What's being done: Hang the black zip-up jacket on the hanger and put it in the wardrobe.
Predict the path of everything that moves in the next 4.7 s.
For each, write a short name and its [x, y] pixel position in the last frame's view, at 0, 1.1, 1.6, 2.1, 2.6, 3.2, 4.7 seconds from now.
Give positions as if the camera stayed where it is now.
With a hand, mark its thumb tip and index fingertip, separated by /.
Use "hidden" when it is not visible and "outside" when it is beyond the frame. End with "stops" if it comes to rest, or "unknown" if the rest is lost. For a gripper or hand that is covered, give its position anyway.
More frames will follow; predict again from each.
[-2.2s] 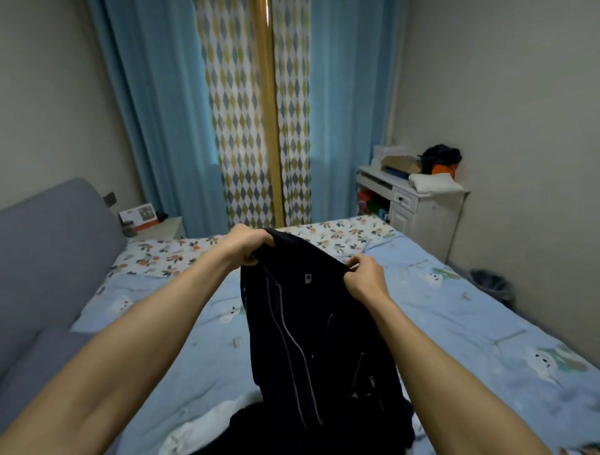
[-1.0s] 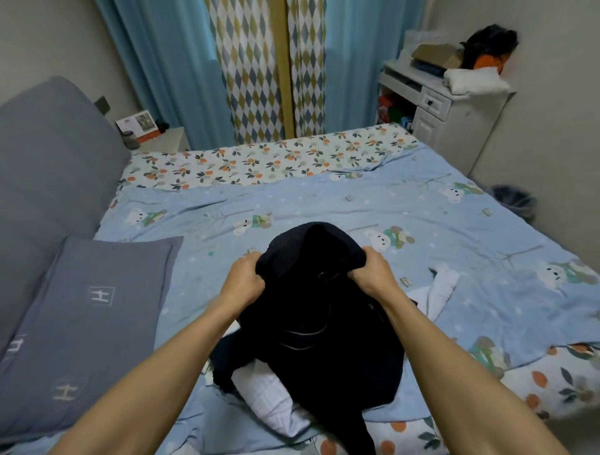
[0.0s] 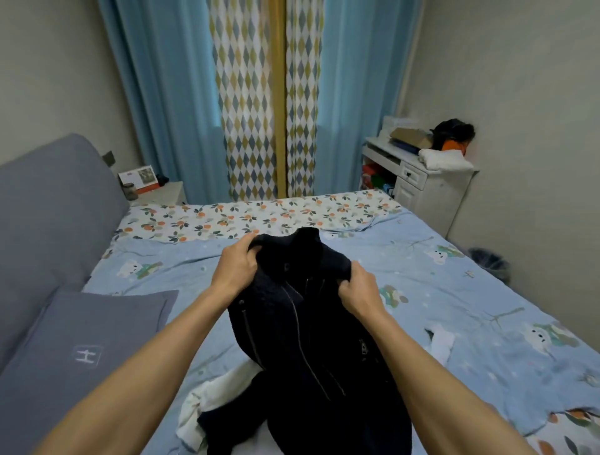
black zip-up jacket: [314, 338] [314, 374] outside outside outside [273, 453] [266, 443]
left hand: [255, 245]/[263, 240] [240, 237]/[244, 207] outside outside [189, 395]/[192, 394] [228, 338]/[235, 336] outside
right hand: [347, 281]/[344, 274] [418, 210]/[408, 200] [382, 412]/[373, 381] [367, 453]/[375, 442] [301, 406]/[308, 405] [304, 331]/[305, 327] outside

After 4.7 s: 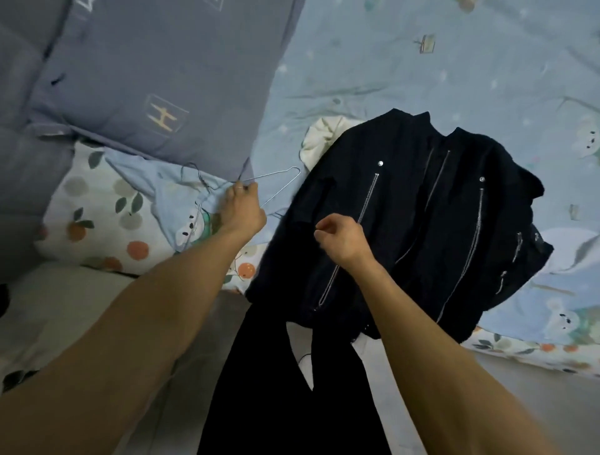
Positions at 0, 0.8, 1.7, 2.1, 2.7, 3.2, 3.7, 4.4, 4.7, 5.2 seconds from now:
black zip-up jacket: [398, 225] [398, 225] [398, 225] [404, 234] [439, 233] [415, 230] [425, 229] [405, 224] [408, 222] [416, 226]
thin wire hanger: [234, 202] [234, 215] [352, 180] [335, 161] [404, 161] [418, 163] [452, 166] [437, 168] [434, 171] [448, 165]
left hand: [259, 211]/[252, 189] [269, 222]/[261, 196] [398, 206]/[406, 170] [392, 181]/[393, 150] [458, 197]/[459, 168] [418, 194]/[413, 134] [435, 189]/[431, 130] [381, 167]/[373, 153] [367, 149]/[373, 148] [424, 156]/[407, 162]
right hand: [318, 232]/[316, 229] [324, 229]/[324, 226] [453, 198]/[450, 199] [432, 192]/[448, 185] [503, 194]/[498, 189] [474, 194]/[468, 192] [467, 191]/[471, 185] [440, 184]/[444, 152] [439, 183]/[445, 153] [453, 171]/[474, 150]

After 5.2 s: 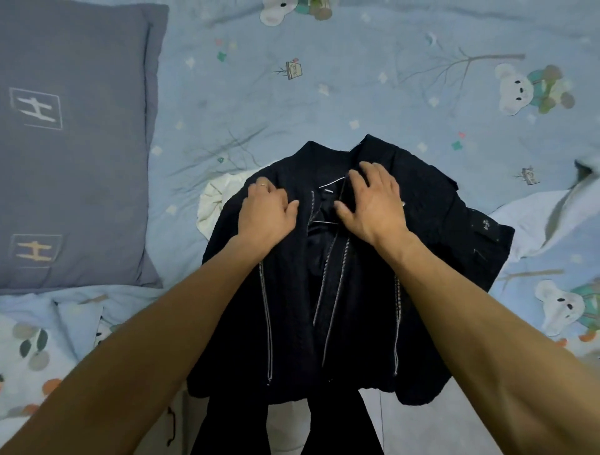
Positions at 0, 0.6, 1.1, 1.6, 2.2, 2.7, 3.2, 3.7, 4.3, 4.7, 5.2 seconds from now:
black zip-up jacket: [323, 272] [336, 283] [338, 324] [306, 402] outside hidden hidden hidden hidden hidden hidden
thin wire hanger: [330, 197] [340, 195] [337, 219] [285, 265] [330, 411] hidden hidden hidden hidden hidden hidden
left hand: [296, 200]/[283, 211] [328, 187]/[323, 181] [291, 230]/[311, 208] [239, 266]/[239, 251] [255, 396]/[258, 377] unknown
right hand: [336, 203]/[354, 170] [381, 207]/[385, 197] [386, 222]/[410, 211] [367, 285]/[379, 282] [376, 439]/[386, 453] unknown

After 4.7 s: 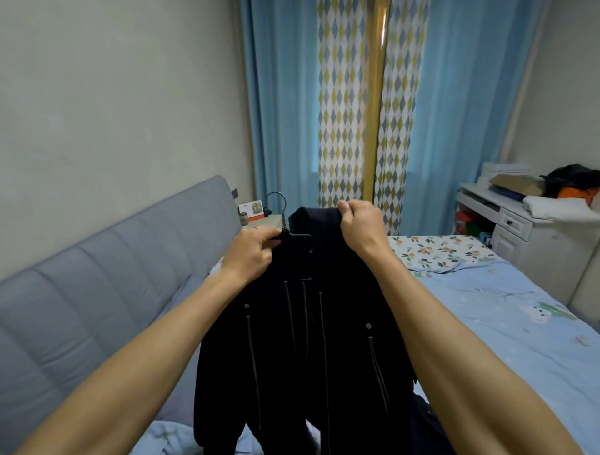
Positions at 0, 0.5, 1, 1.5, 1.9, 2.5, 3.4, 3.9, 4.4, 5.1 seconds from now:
black zip-up jacket: [305, 342] [305, 344] [307, 349] [313, 345] [305, 338] [269, 336] outside outside hidden hidden
thin wire hanger: [288, 236] [279, 232] [293, 234] [299, 229] [286, 227] [261, 216] outside hidden hidden hidden
left hand: [274, 245]/[286, 238] [253, 236]/[268, 220] [274, 238]/[286, 232] [265, 241]/[270, 234] [282, 222]/[283, 225] [256, 202]/[256, 208] outside unknown
right hand: [344, 201]/[346, 224] [333, 251]/[340, 249] [326, 238]/[340, 251] [336, 224]/[352, 241] [327, 208]/[338, 229] [299, 220]/[307, 231] outside outside unknown

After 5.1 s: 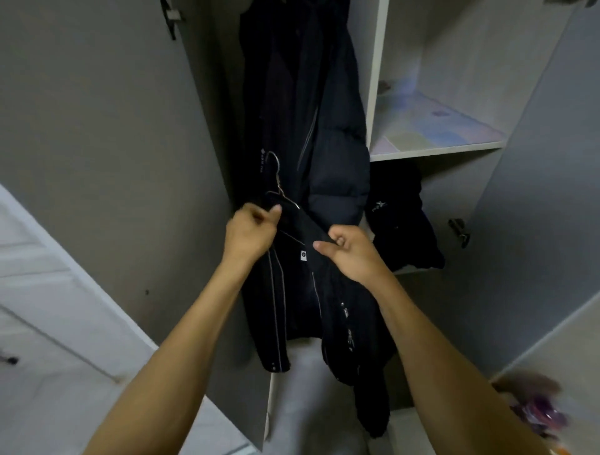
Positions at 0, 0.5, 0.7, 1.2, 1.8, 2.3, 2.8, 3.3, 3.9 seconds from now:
black zip-up jacket: [314, 300] [300, 297] [296, 293] [295, 288] [256, 223] [253, 173] [249, 142] [242, 132] [246, 145]
thin wire hanger: [283, 205] [259, 201] [259, 197] [238, 144] [230, 78] [221, 6] outside outside outside
left hand: [281, 207]/[271, 220] [286, 225]/[290, 230] [288, 219]/[286, 228] [238, 164]/[237, 178] [243, 92]/[217, 104] [226, 39]/[209, 42] outside outside [231, 9]/[221, 6]
right hand: [315, 243]/[342, 247] [287, 243]/[308, 242] [285, 237]/[308, 236] [296, 206]/[299, 213] [278, 107]/[263, 80] [288, 102]/[276, 92] [284, 54]/[277, 17] [290, 43]/[284, 17] [280, 65]/[269, 52]

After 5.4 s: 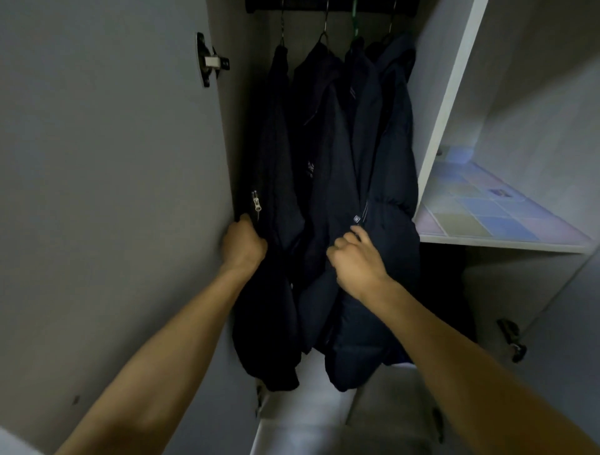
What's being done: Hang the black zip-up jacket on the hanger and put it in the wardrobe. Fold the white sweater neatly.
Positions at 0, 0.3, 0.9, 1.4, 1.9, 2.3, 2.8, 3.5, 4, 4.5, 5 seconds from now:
left hand: [253, 240]/[248, 228] [259, 291]/[258, 282] [292, 397]/[308, 399] outside unknown
right hand: [343, 265]/[335, 261] [328, 317]/[308, 304] [351, 407]/[345, 402] outside unknown

